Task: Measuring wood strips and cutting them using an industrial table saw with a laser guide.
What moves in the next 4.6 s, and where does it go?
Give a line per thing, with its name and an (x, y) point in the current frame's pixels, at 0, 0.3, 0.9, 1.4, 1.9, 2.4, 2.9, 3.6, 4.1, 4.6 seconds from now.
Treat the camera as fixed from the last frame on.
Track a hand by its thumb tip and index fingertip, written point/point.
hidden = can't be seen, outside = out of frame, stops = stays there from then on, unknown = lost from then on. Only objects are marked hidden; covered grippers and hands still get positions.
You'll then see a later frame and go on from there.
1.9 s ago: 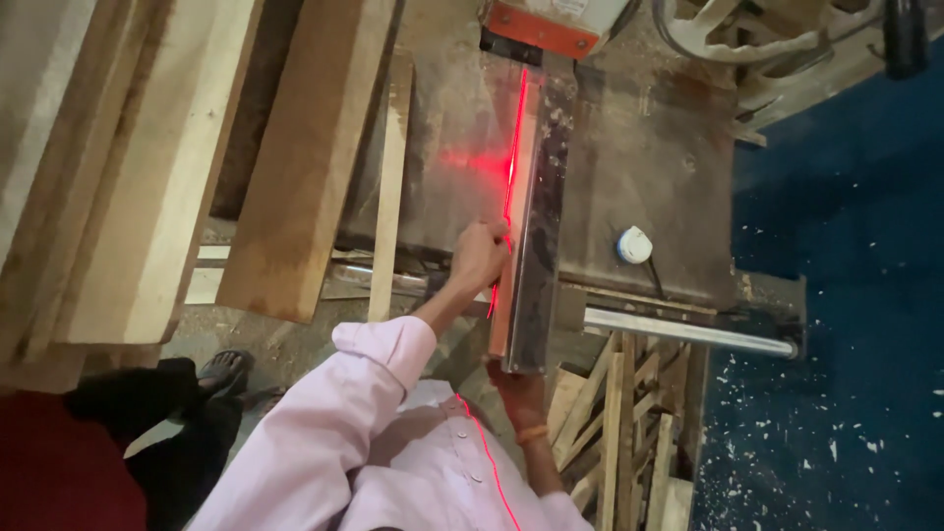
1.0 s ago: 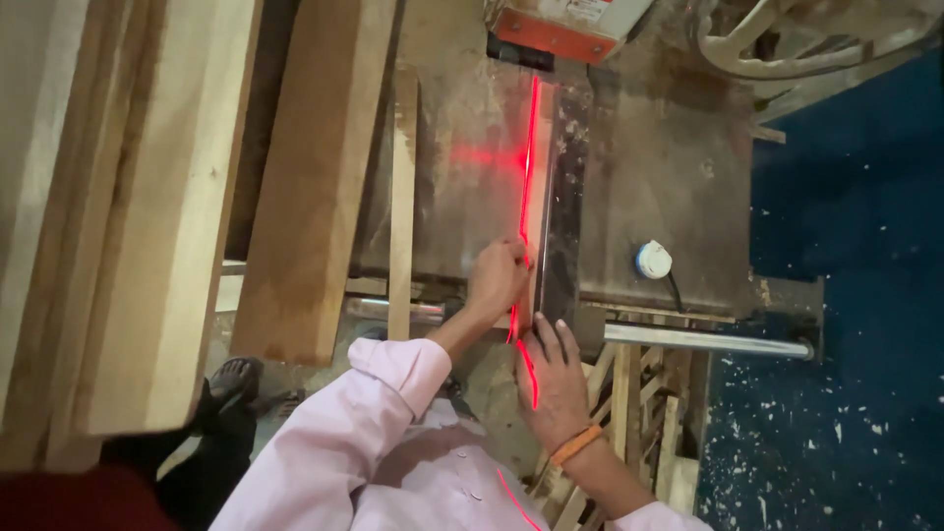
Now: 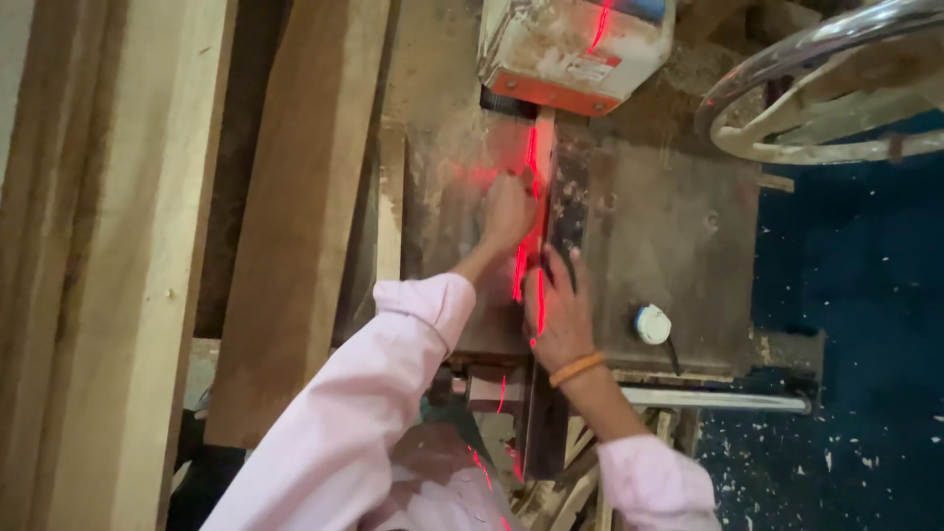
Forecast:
narrow wood strip: (540, 184) (539, 153) (546, 135) hidden hidden hidden hidden hidden hidden hidden
narrow wood strip: (389, 236) (389, 236) (399, 270) (413, 283) (422, 290) (414, 284) (396, 270) (414, 287) (430, 277) (464, 286)
left hand: (526, 191)/(527, 187) (529, 194)/(527, 191) (410, 312)/(399, 282) (411, 355)/(385, 325) (414, 362)/(422, 346) (398, 356)/(436, 364) (379, 340)/(416, 346) (388, 372)/(450, 360) (397, 383)/(455, 370) (451, 447)/(472, 395)
right hand: (533, 301)/(530, 269) (531, 251)/(532, 217) (531, 231)/(536, 194) (461, 476)/(470, 454) (488, 471)/(498, 464) (507, 478)/(512, 467) (502, 508)/(505, 491) (509, 513)/(512, 499) (512, 508)/(516, 492) (557, 482)/(563, 463)

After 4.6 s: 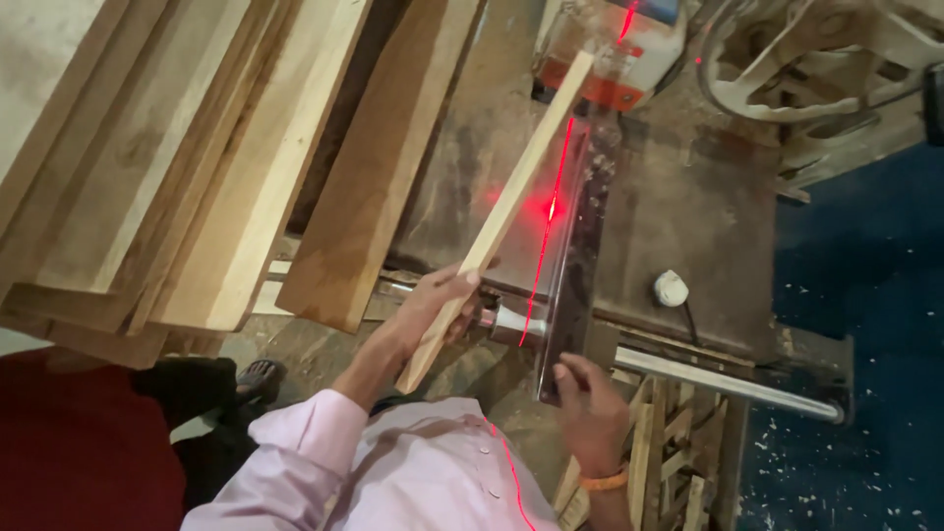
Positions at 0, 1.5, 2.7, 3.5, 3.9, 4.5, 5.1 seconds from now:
narrow wood strip: (497, 224) (538, 247) (542, 249) (549, 237) (566, 226) (559, 205) (566, 175)
left hand: (475, 278)/(495, 265) (528, 275)/(524, 252) (530, 266)/(530, 264) (534, 266)/(533, 265) (551, 256)/(549, 254) (549, 210)/(552, 209) (554, 204)/(560, 202)
right hand: (562, 369)/(568, 357) (495, 393)/(510, 350) (518, 376)/(541, 336) (521, 350)/(525, 323) (544, 337)/(544, 311) (531, 308)/(535, 272) (545, 276)/(546, 241)

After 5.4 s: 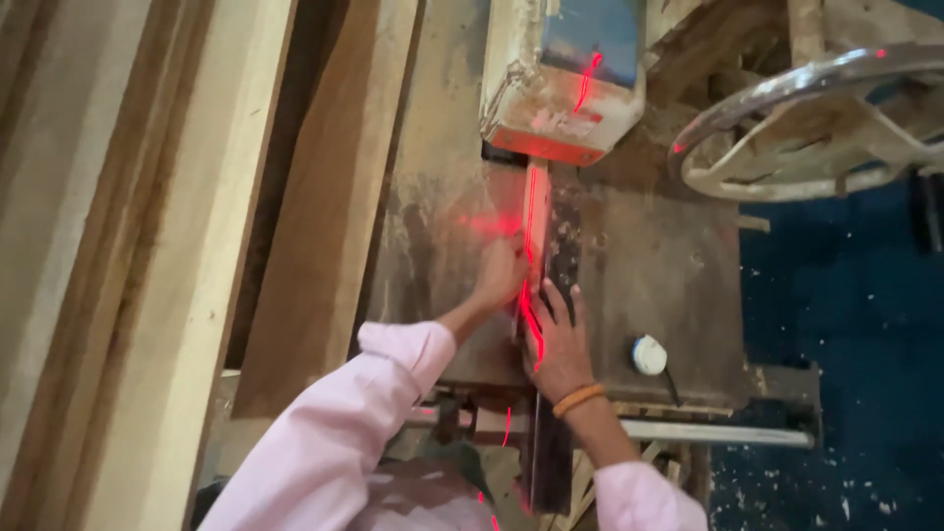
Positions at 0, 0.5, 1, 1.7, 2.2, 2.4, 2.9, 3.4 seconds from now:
narrow wood strip: (535, 221) (539, 192) (534, 177) hidden hidden hidden hidden hidden
left hand: (523, 254)/(530, 251) (524, 225)/(530, 216) (540, 214)/(534, 229) (416, 343)/(408, 320) (415, 364)/(396, 323) (415, 367)/(403, 325) stops
right hand: (527, 340)/(524, 306) (537, 257)/(537, 227) (533, 302)/(544, 271) (522, 399)/(527, 370) stops

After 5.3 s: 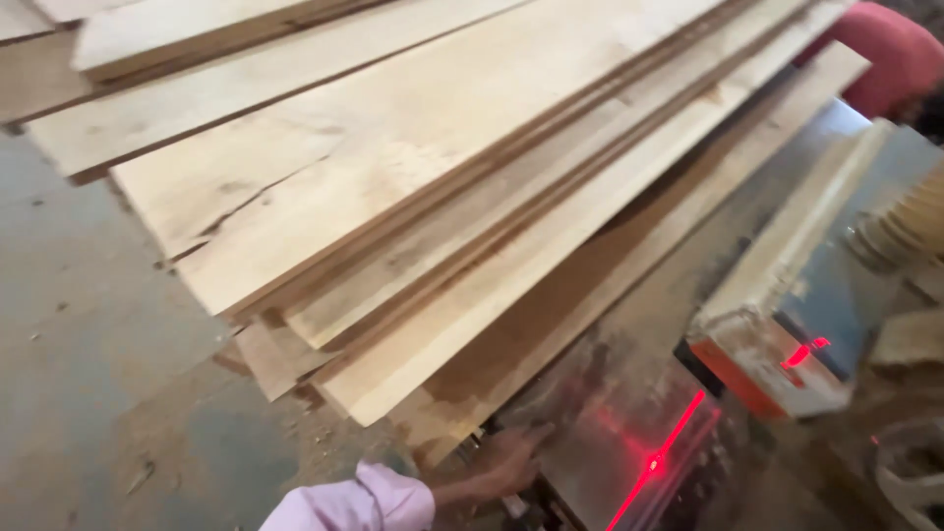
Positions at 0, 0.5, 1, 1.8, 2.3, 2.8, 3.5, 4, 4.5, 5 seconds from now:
narrow wood strip: hidden hidden hidden hidden hidden hidden hidden (637, 287) (574, 373) (605, 409)
left hand: (537, 461)/(547, 422) (536, 462)/(551, 423) (526, 461)/(548, 428) (536, 472)/(546, 430) (537, 472)/(547, 431) (536, 470)/(548, 430) (538, 439)/(543, 412) (601, 363)/(596, 310) (551, 381)/(570, 361) (601, 430)/(603, 426)

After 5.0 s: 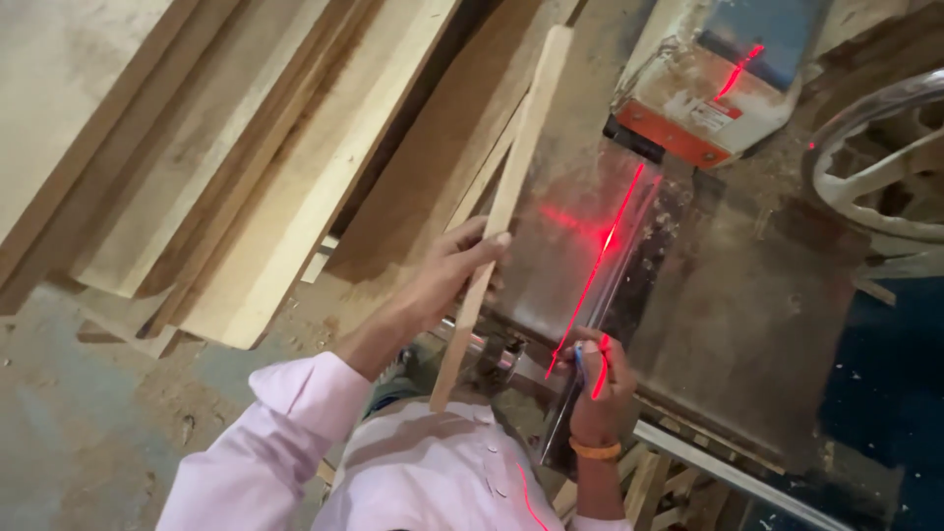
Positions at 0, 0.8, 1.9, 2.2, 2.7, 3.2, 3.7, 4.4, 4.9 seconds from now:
narrow wood strip: (499, 221) (525, 230) (483, 290) (478, 289) (484, 284) (461, 273) (459, 281) (446, 272) (452, 268)
white and blue tape measure: (586, 364) (587, 361) (695, 379) (694, 383) (690, 384) (690, 369) (687, 365) (675, 360) (658, 350)
left hand: (503, 245)/(513, 239) (510, 319)/(529, 280) (495, 325)/(523, 303) (493, 328)/(521, 307) (495, 327)/(520, 308) (481, 299)/(506, 280) (484, 303)/(505, 287) (492, 315)/(499, 287) (478, 292)/(508, 290)
right hand: (588, 345)/(583, 330) (564, 348)/(577, 330) (660, 341)/(679, 341) (660, 341)/(675, 349) (659, 341)/(673, 345) (661, 334)/(673, 336) (650, 327)/(666, 329) (645, 325)/(654, 329) (631, 315)/(644, 314)

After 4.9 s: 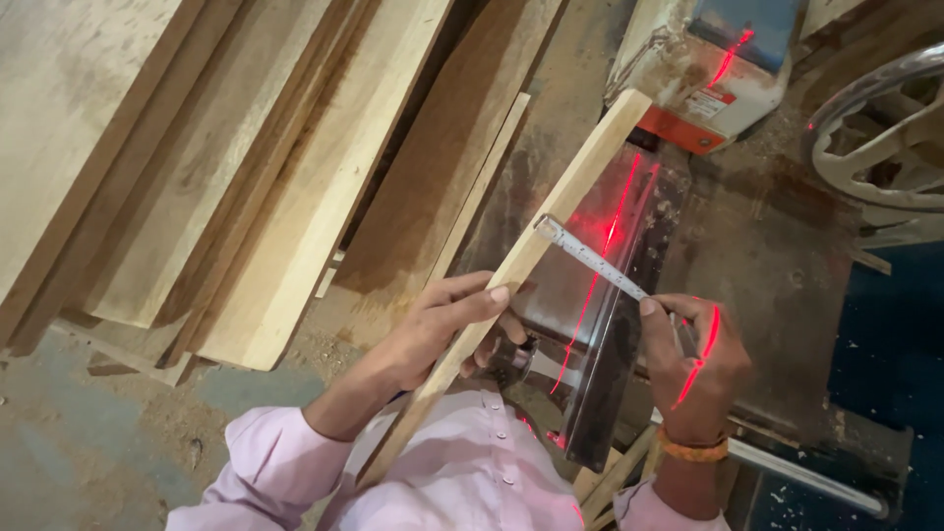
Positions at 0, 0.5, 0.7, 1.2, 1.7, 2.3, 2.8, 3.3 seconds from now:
narrow wood strip: (509, 277) (449, 206) (420, 206) (415, 214) stops
narrow wood strip: (472, 204) (472, 204) (472, 204) (474, 199) (492, 207) (561, 254) stops
white and blue tape measure: (683, 336) (677, 338) (656, 374) (651, 389) (654, 386) (704, 336) (709, 326) (708, 328)
left hand: (500, 293)/(527, 289) (455, 236)/(435, 230) (432, 211)/(422, 204) (457, 264)/(451, 229) (481, 231)/(475, 203) (520, 293)/(517, 255) (517, 303)/(517, 266) (515, 305)/(514, 269)
right hand: (652, 303)/(665, 301) (663, 319)/(669, 319) (640, 348)/(643, 348) (640, 364)/(640, 364) (644, 360)/(643, 360) (683, 308)/(694, 306) (685, 296)/(699, 295) (686, 297)/(700, 298)

